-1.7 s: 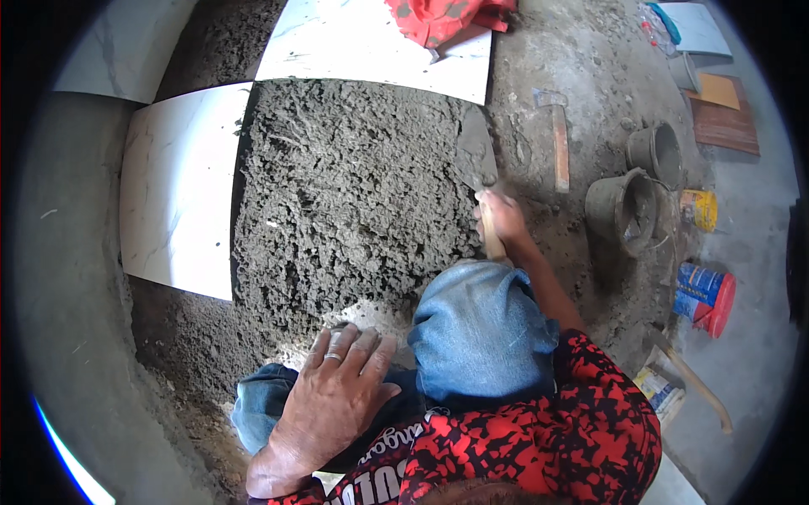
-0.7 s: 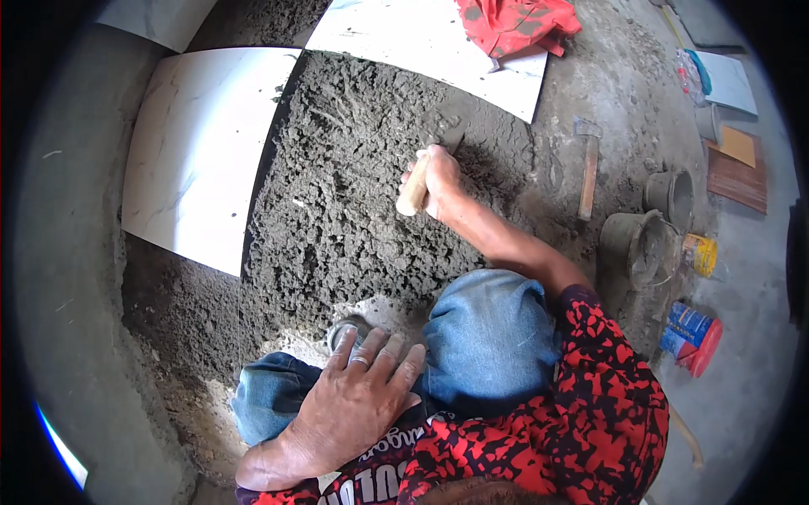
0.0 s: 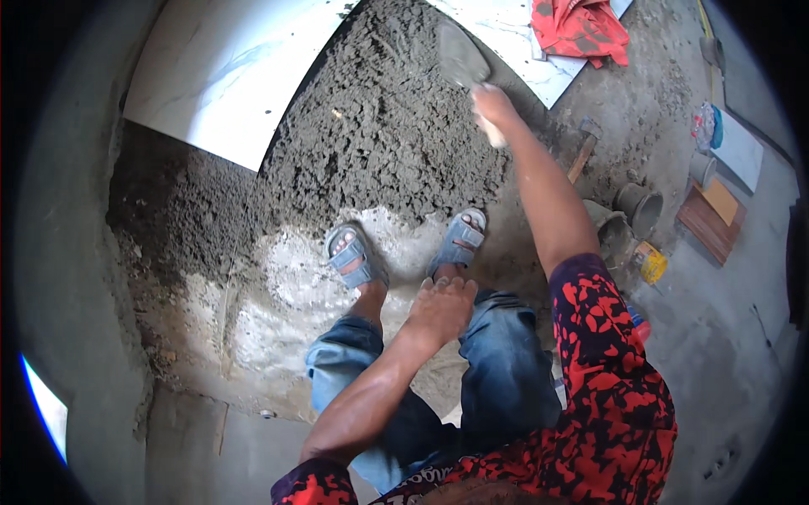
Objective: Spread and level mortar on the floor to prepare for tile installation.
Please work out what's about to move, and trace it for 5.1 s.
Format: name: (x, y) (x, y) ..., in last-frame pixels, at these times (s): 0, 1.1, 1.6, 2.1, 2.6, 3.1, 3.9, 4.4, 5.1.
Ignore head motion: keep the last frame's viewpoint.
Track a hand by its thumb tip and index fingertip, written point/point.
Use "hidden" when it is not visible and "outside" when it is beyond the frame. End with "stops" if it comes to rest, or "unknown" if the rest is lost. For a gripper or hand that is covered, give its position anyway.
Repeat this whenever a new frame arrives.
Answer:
steel trowel with wooden handle: (466, 66) (441, 171) (464, 58) (430, 35) (450, 44) (509, 160) (471, 167) (431, 111) (438, 25)
left hand: (468, 304)/(468, 284) (507, 317)/(504, 301) (505, 310)/(502, 294) (500, 306)/(497, 292) (502, 300)/(499, 287) (514, 299)/(512, 283) (513, 308)/(511, 292) (507, 306)/(505, 289) (505, 299)/(503, 283)
right hand: (471, 82)/(470, 90) (452, 194)/(457, 199) (466, 81)/(477, 83) (440, 44)/(450, 41) (457, 52)/(464, 65) (522, 190)/(528, 189) (477, 186)/(485, 193) (444, 133)/(445, 142) (458, 38)/(470, 35)

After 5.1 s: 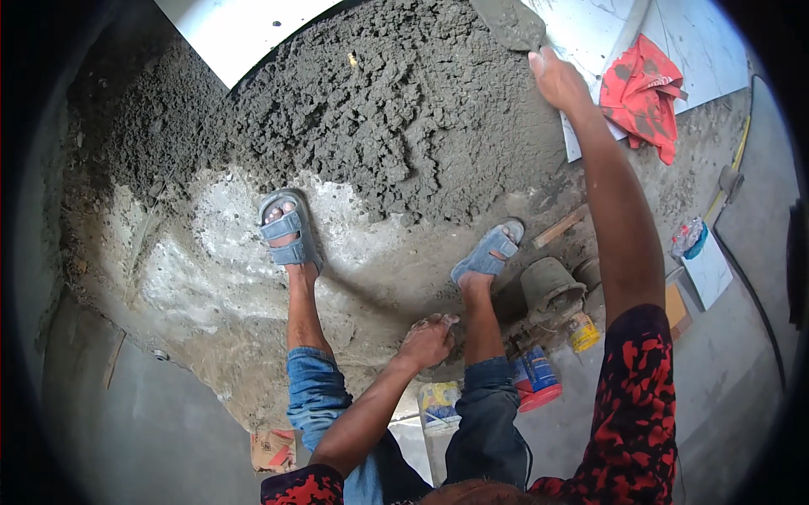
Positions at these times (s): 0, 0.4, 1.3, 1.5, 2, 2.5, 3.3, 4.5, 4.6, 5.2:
steel trowel with wooden handle: (517, 28) (498, 27) (486, 17) (491, 18) (479, 10) (443, 15) (406, 185) (487, 36) (470, 32) (479, 20)
right hand: (531, 51)/(541, 54) (514, 45)/(513, 61) (488, 21)/(476, 35) (493, 27)/(488, 46) (486, 20)/(471, 36) (462, 14)/(457, 39) (450, 187)/(463, 175) (494, 49)/(486, 67) (479, 49)/(466, 69) (499, 25)/(518, 27)

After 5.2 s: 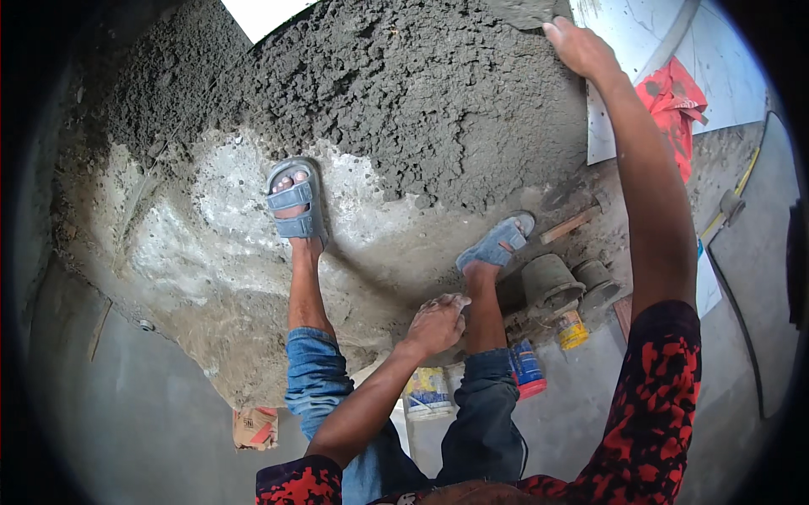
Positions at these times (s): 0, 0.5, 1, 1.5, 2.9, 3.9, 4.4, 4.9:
steel trowel with wooden handle: (525, 13) (511, 11) (551, 8) (542, 10) (547, 34) (560, 83) (546, 84) (540, 66)
right hand: (546, 22)/(561, 27) (536, 19)/(548, 23) (564, 14)/(549, 29) (546, 17)/(528, 33) (547, 47)/(539, 61) (554, 109)/(562, 115) (546, 116)/(553, 124) (566, 96)/(576, 91)

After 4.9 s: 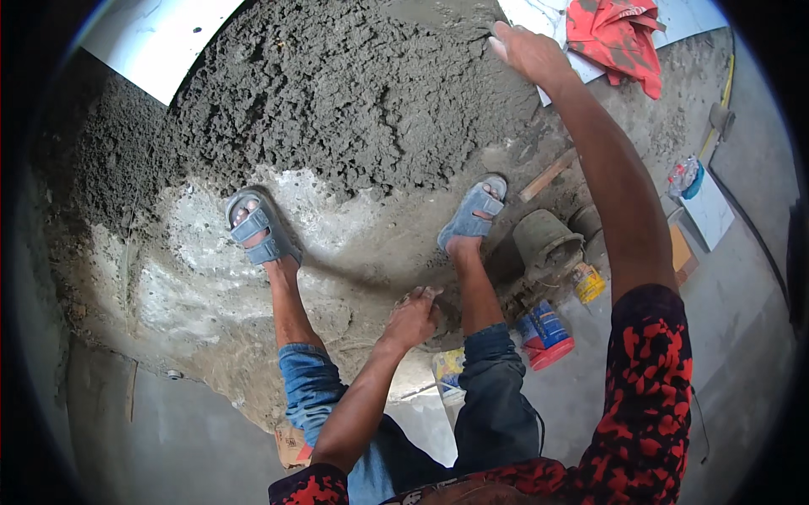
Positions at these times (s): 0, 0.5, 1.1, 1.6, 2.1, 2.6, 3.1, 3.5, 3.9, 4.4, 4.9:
steel trowel with wooden handle: (458, 19) (465, 58) (448, 11) (452, 39) (494, 80) (529, 130) (427, 117) (395, 170) (463, 137) (452, 156) (343, 148)
left hand: (432, 308)/(437, 289) (439, 306)/(444, 286) (436, 305)/(439, 285) (433, 306)/(436, 286) (433, 304)/(437, 284) (446, 303)/(451, 283) (439, 309)/(442, 288) (435, 308)/(437, 287) (437, 309)/(441, 289) (441, 306)/(444, 285) (412, 277)/(416, 261)
right hand: (495, 40)/(505, 32) (454, 73)/(432, 81) (437, 12)/(435, 26) (451, 61)/(454, 78) (490, 108)/(488, 118) (514, 152)/(515, 157) (438, 152)/(436, 164) (434, 182)/(444, 173) (471, 167)/(478, 173) (462, 198)/(472, 186) (367, 201)/(380, 177)

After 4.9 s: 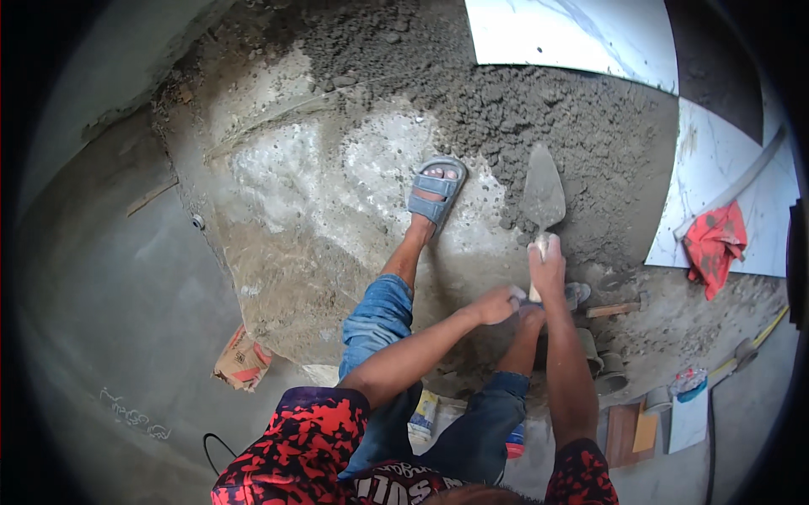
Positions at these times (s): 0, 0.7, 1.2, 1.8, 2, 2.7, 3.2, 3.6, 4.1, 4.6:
steel trowel with wooden handle: (544, 199) (483, 177) (424, 113) (399, 7) (373, 48) (484, 147) (486, 149) (487, 195) (499, 142) outside
left hand: (517, 305)/(521, 298) (295, 249)/(302, 245) (248, 168)/(248, 161) (325, 3)/(312, 2) (330, 7)/(321, 6) (446, 110)/(440, 106) (428, 103)/(431, 108) (473, 146)/(479, 147) (416, 121)/(413, 110) (325, 31)/(311, 32)
right hand: (534, 240)/(546, 232) (477, 232)/(494, 222) (416, 174)/(440, 160) (383, 26)/(402, 27) (357, 62)/(375, 60) (470, 190)/(492, 187) (434, 198)/(463, 189) (446, 234)/(468, 228) (467, 188)/(490, 182) (409, 15)/(422, 5)

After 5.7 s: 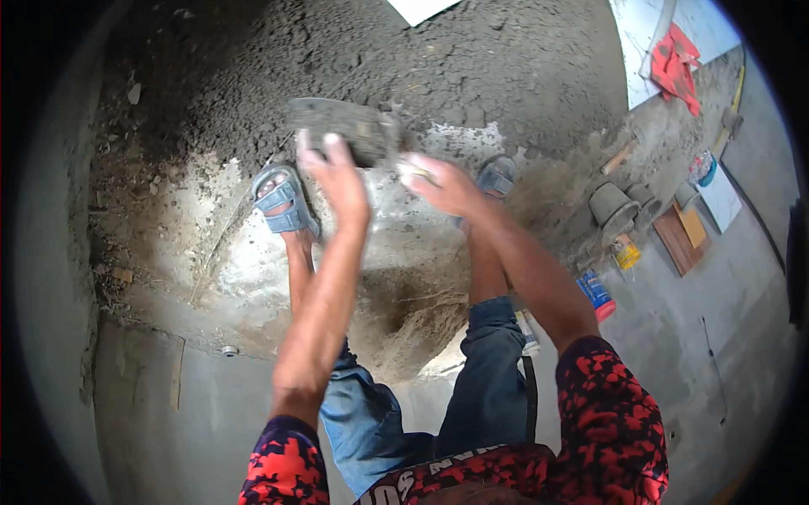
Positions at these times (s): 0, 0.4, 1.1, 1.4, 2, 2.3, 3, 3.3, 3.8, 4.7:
steel trowel with wooden handle: (359, 134) (525, 131) (258, 57) outside outside outside (277, 79) (257, 109) (498, 154) (247, 69)
left hand: (331, 131)/(303, 126) (439, 148)/(418, 137) (210, 123)/(199, 130) (224, 116)/(209, 122) (218, 124)/(205, 130) (226, 111)/(212, 116) (218, 93)/(202, 102) (213, 103)/(197, 113) (485, 145)/(457, 129) (195, 130)/(181, 138)
right hand: (410, 176)/(404, 153) (529, 177)/(538, 158) (310, 76)/(300, 54) outside (304, 12)/outside outside (283, 123)/(302, 99) (267, 150)/(281, 125) (517, 206)/(523, 185) (287, 90)/(292, 68)

